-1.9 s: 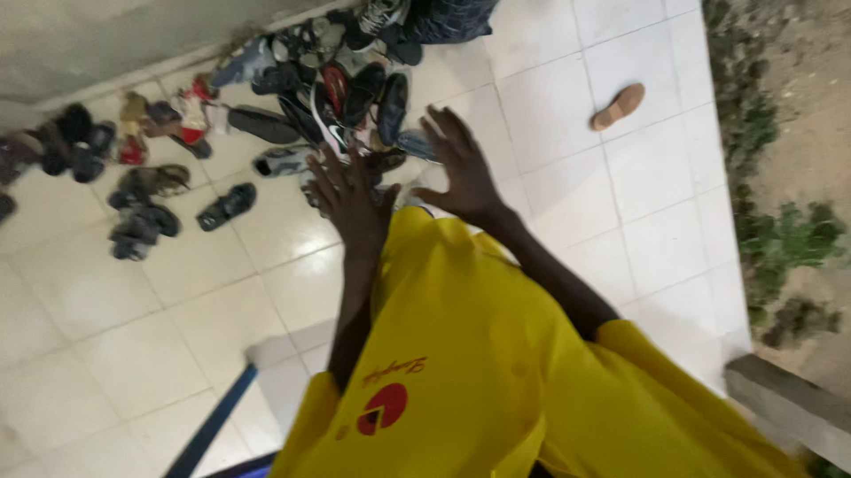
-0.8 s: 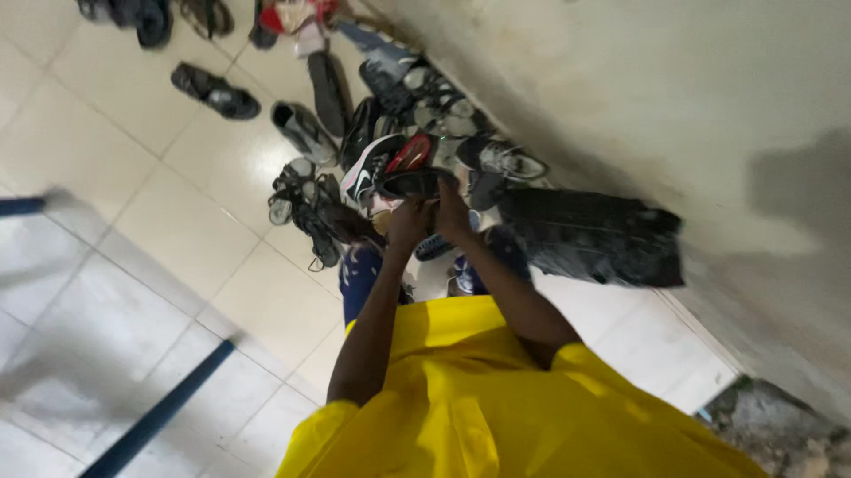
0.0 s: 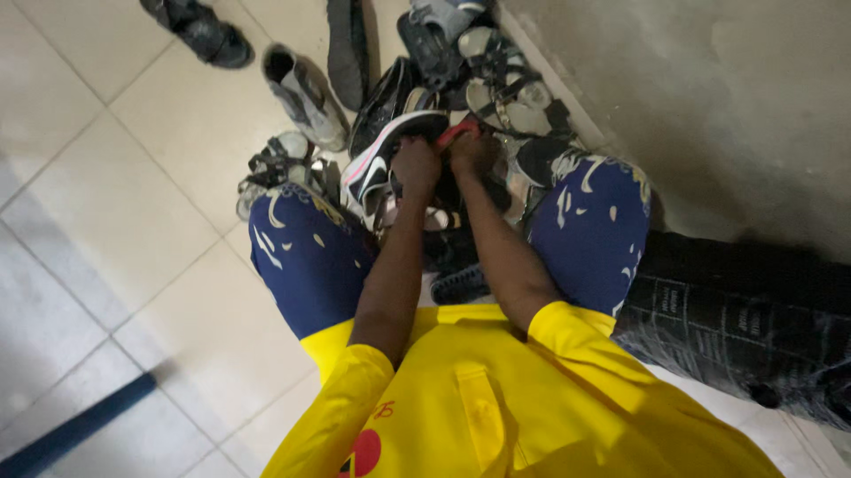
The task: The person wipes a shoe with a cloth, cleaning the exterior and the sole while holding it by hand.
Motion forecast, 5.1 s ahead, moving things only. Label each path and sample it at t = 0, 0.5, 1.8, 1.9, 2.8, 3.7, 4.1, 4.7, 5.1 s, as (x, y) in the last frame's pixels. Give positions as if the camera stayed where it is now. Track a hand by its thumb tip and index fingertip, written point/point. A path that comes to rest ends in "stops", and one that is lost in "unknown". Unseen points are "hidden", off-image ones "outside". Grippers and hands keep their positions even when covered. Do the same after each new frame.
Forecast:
glossy red flat shoe with bow: (456, 134) (475, 134) hidden hidden outside hidden hidden hidden outside
left hand: (430, 145)/(421, 143) (455, 150)/(443, 145) (150, 392)/outside (20, 426)/outside outside outside outside outside outside
right hand: (470, 94)/(492, 94) (478, 108)/(483, 84) (265, 305)/(169, 102) (184, 313)/(72, 162) outside outside outside outside outside

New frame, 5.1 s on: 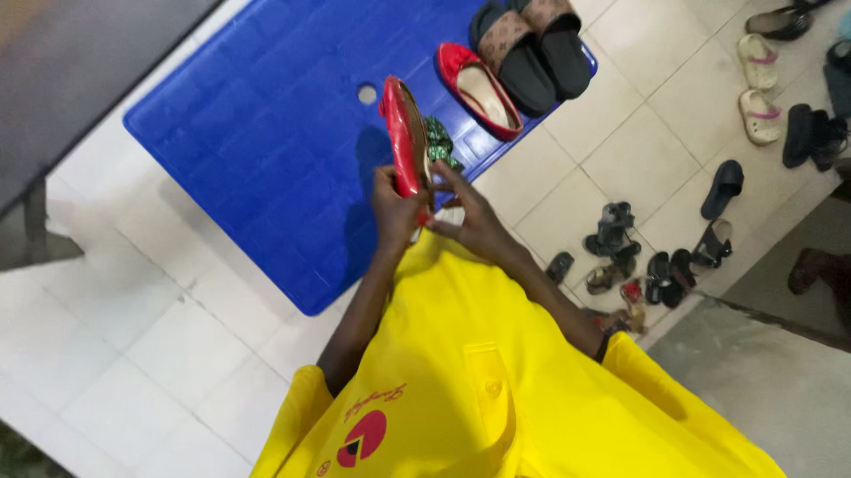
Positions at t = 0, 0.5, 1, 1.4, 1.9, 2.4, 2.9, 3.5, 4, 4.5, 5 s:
glossy red flat shoe with bow: (406, 142) (369, 163) (383, 162) (383, 167) (387, 173) (423, 149) (455, 146) (487, 147) (489, 155) (484, 156) (481, 157)
green patterned cloth: (440, 145) (440, 145) (408, 149) (412, 149) (432, 154) (463, 160) (484, 154) (504, 168) (521, 167) (524, 165) (509, 177)
left hand: (427, 186)/(405, 170) (381, 192)/(363, 185) (376, 197)/(363, 174) (377, 202)/(363, 179) (383, 204)/(370, 179) (417, 192)/(398, 161) (435, 198)/(424, 165) (463, 202)/(452, 177) (464, 207)/(453, 182) (465, 207)/(452, 182) (456, 211)/(452, 185)
right hand: (429, 226)/(439, 160) (430, 195)/(443, 141) (411, 176)/(406, 158) (408, 177)/(409, 159) (397, 159)/(400, 146) (464, 176)/(464, 160) (464, 183)/(461, 158) (485, 193)/(486, 172) (507, 181)/(510, 159) (508, 179)/(515, 150) (498, 188)/(504, 159)

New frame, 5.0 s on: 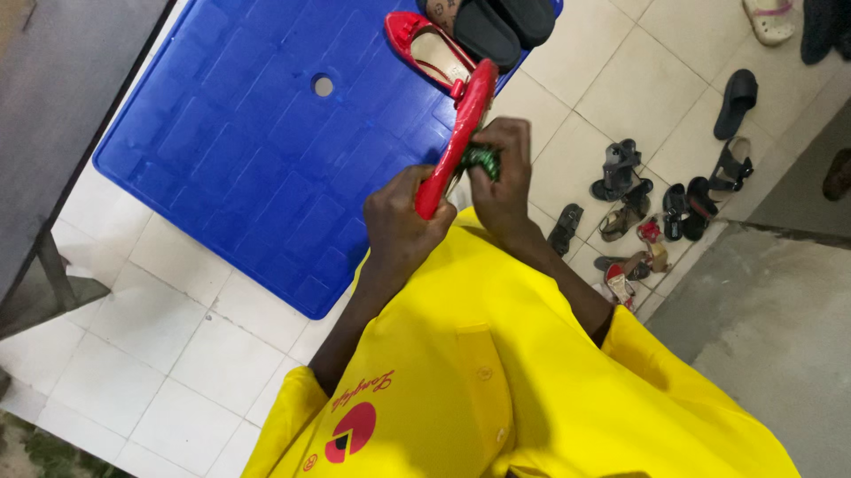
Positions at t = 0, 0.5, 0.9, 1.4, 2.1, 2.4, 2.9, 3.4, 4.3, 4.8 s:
glossy red flat shoe with bow: (459, 138) (470, 134) (477, 137) (475, 130) (465, 121) (466, 124) (464, 125) (462, 127) (468, 126) (476, 129)
green patterned cloth: (480, 161) (476, 175) (492, 167) (499, 150) (472, 169) (474, 168) (487, 153) (481, 154) (514, 126) (499, 143)
left hand: (444, 199)/(434, 173) (451, 192)/(443, 167) (460, 195)/(456, 167) (456, 185)/(455, 157) (448, 179)/(429, 129) (450, 179)/(438, 146) (449, 181)/(439, 128) (446, 183)/(436, 126) (446, 183)/(434, 156) (458, 186)/(449, 158)
right hand: (484, 166)/(483, 136) (466, 179)/(470, 159) (481, 161)/(487, 141) (481, 152)/(485, 134) (469, 171)/(467, 151) (470, 164)/(472, 141) (469, 159)/(468, 139) (474, 152)/(473, 129) (512, 146)/(505, 118) (498, 144)/(499, 119)

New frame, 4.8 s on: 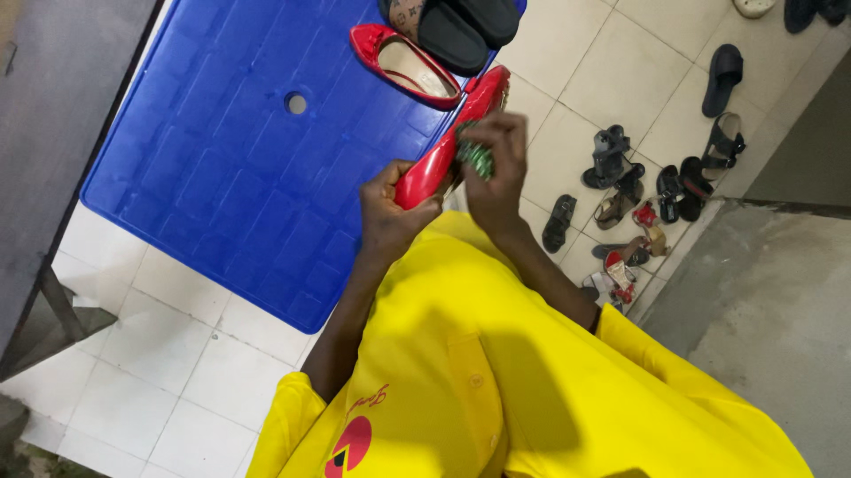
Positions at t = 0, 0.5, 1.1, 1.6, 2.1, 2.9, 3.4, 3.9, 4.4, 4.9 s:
glossy red flat shoe with bow: (451, 139) (449, 132) (441, 144) (433, 137) (430, 137) (429, 139) (430, 151) (436, 144) (426, 137) (428, 129)
green patterned cloth: (475, 154) (456, 172) (473, 150) (453, 170) (449, 169) (453, 173) (469, 150) (473, 157) (449, 187) (465, 153)
left hand: (437, 199)/(426, 171) (432, 194)/(423, 169) (430, 201)/(417, 187) (419, 200)/(408, 182) (418, 200)/(407, 186) (428, 209)/(413, 181) (429, 215)/(417, 184) (428, 216)/(419, 183) (430, 208)/(417, 179) (423, 207)/(413, 173)
right hand: (474, 154)/(472, 130) (451, 181)/(444, 158) (464, 152)/(470, 122) (437, 181)/(429, 158) (446, 163)/(446, 138) (439, 191)/(433, 166) (457, 168)/(450, 138) (460, 160)/(461, 133) (443, 192)/(434, 167) (448, 168)/(448, 145)

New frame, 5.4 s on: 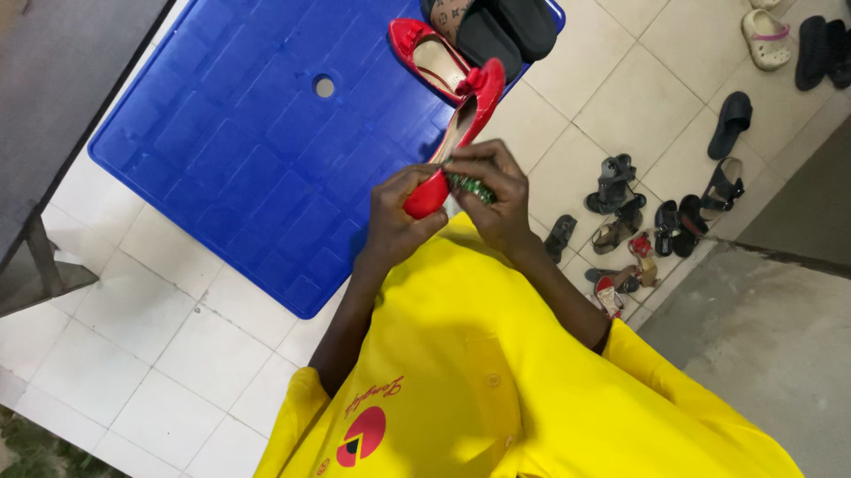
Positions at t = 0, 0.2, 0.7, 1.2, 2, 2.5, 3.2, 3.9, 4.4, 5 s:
glossy red flat shoe with bow: (457, 138) (457, 150) (447, 148) (453, 144) (451, 148) (453, 156) (444, 153) (440, 137) (438, 146) (429, 146)
green patterned cloth: (471, 186) (489, 160) (465, 179) (489, 154) (471, 179) (485, 166) (471, 171) (460, 198) (461, 173) (452, 165)
left hand: (442, 210)/(437, 177) (440, 212)/(433, 180) (438, 211)/(429, 172) (437, 215)/(433, 177) (434, 214)/(429, 180) (429, 218)/(430, 184) (450, 221)/(443, 172) (444, 210)/(430, 167) (433, 216)/(427, 172) (423, 219)/(418, 173)
right hand: (465, 182)/(456, 160) (473, 167)/(472, 146) (456, 175)/(451, 153) (466, 168)/(464, 145) (462, 171)/(459, 152) (468, 167)/(458, 149) (453, 178)/(451, 155) (455, 200)/(441, 180) (453, 175)/(447, 150) (441, 169)/(444, 131)

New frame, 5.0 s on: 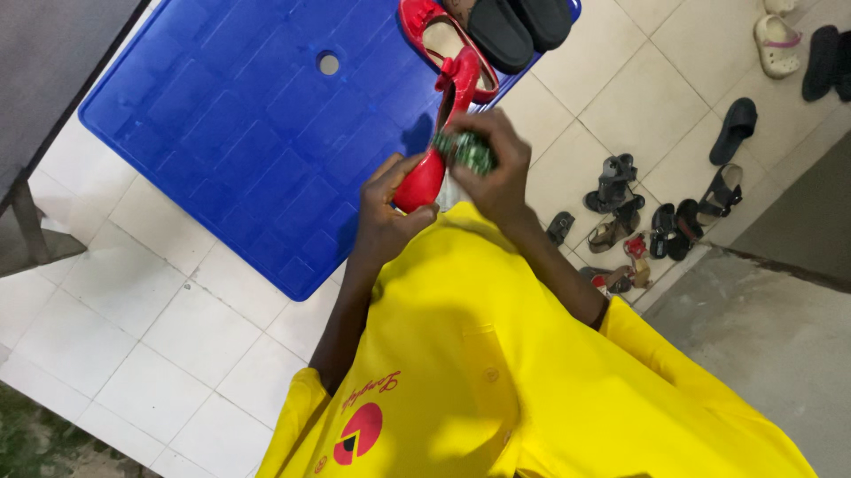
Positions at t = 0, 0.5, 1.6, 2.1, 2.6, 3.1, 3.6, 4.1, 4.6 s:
glossy red flat shoe with bow: (441, 130) (434, 128) (445, 145) (432, 142) (398, 119) (441, 127) (445, 124) (437, 129) (420, 122)
green patterned cloth: (465, 151) (454, 181) (486, 152) (485, 163) (451, 188) (481, 140) (484, 171) (482, 147) (466, 173)
left hand: (431, 206)/(429, 157) (422, 210)/(423, 162) (450, 212)/(437, 175) (444, 214)/(441, 171) (425, 202)/(422, 155) (441, 203)/(433, 164) (465, 212)/(446, 165) (465, 214)/(445, 170) (452, 194)/(430, 152)
right hand: (453, 155)/(460, 115) (443, 194)/(431, 174) (474, 159)/(473, 143) (466, 185)/(469, 152) (451, 187)/(436, 166) (475, 142)/(476, 116) (476, 166)/(475, 146) (461, 166)/(461, 140) (451, 173)/(448, 150)

